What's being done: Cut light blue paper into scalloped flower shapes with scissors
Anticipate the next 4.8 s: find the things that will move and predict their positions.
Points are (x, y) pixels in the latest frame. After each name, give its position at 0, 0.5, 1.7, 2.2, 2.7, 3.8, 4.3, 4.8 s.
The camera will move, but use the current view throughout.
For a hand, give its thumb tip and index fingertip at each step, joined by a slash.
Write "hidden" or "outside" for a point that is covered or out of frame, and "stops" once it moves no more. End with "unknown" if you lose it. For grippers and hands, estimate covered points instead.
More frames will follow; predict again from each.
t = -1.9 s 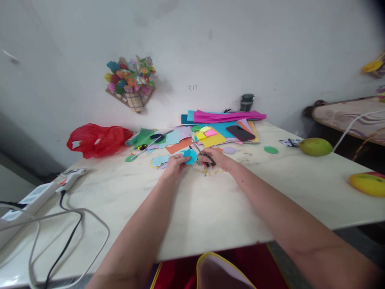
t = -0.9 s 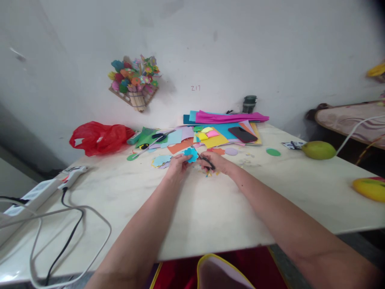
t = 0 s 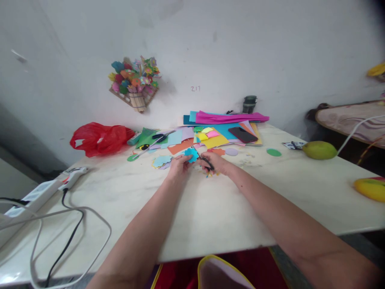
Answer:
black-handled scissors: (203, 159) (203, 159) (205, 151) (206, 150) (206, 150) (202, 159) stops
bright blue paper flower: (191, 154) (191, 154) (201, 167) (198, 161) (195, 158) (186, 152) stops
left hand: (192, 156)/(190, 154) (192, 155)/(190, 155) (203, 167)/(200, 166) (200, 161)/(196, 162) (198, 159)/(196, 159) (187, 152)/(185, 153) stops
right hand: (195, 164)/(199, 163) (195, 165)/(199, 162) (201, 162)/(201, 152) (202, 157)/(202, 149) (200, 157)/(202, 150) (195, 162)/(200, 165) stops

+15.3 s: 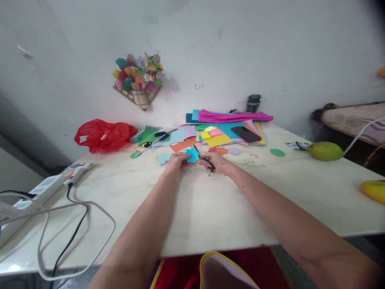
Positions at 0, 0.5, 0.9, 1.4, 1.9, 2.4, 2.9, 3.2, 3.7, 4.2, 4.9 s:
right hand: (194, 163)/(203, 162) (197, 160)/(202, 162) (200, 161)/(204, 161) (202, 163)/(206, 163) (202, 164)/(205, 165) (202, 165)/(206, 165) (203, 164)/(206, 165) (202, 163)/(207, 165) (202, 164)/(206, 165) (202, 163)/(207, 165) (205, 163)/(209, 159)

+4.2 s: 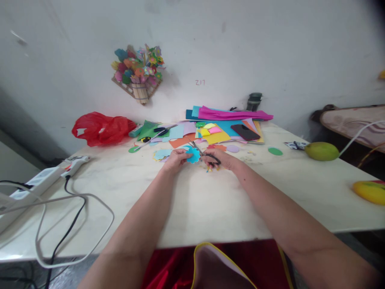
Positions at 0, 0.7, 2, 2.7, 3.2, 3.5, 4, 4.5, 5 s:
black-handled scissors: (205, 154) (204, 152) (200, 161) stops
right hand: (200, 159)/(205, 161) (204, 160)/(207, 156) (201, 155)/(202, 157) (200, 153)/(199, 156) (200, 155)/(199, 156) (200, 154)/(199, 157) (200, 155)/(199, 158) (201, 157)/(194, 149) (201, 154)/(196, 152)

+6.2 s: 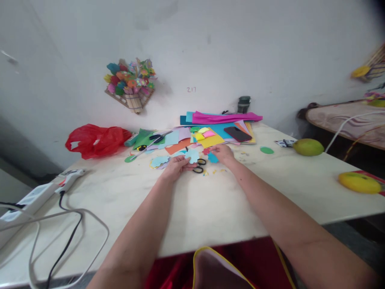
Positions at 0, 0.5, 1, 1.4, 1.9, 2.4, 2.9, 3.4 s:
left hand: (192, 159)/(189, 161) (192, 158)/(188, 163) (190, 160)/(192, 152) (187, 152)/(190, 153) (190, 156)/(189, 160) (187, 157)/(187, 156) (185, 155)/(184, 158) (186, 155)/(184, 160)
right hand: (211, 152)/(210, 151) (209, 148)/(210, 153) (200, 151)/(199, 155) (197, 156)/(202, 159) (192, 153)/(195, 155) (195, 152)/(195, 156) (193, 154)/(194, 158) (192, 155)/(193, 159)

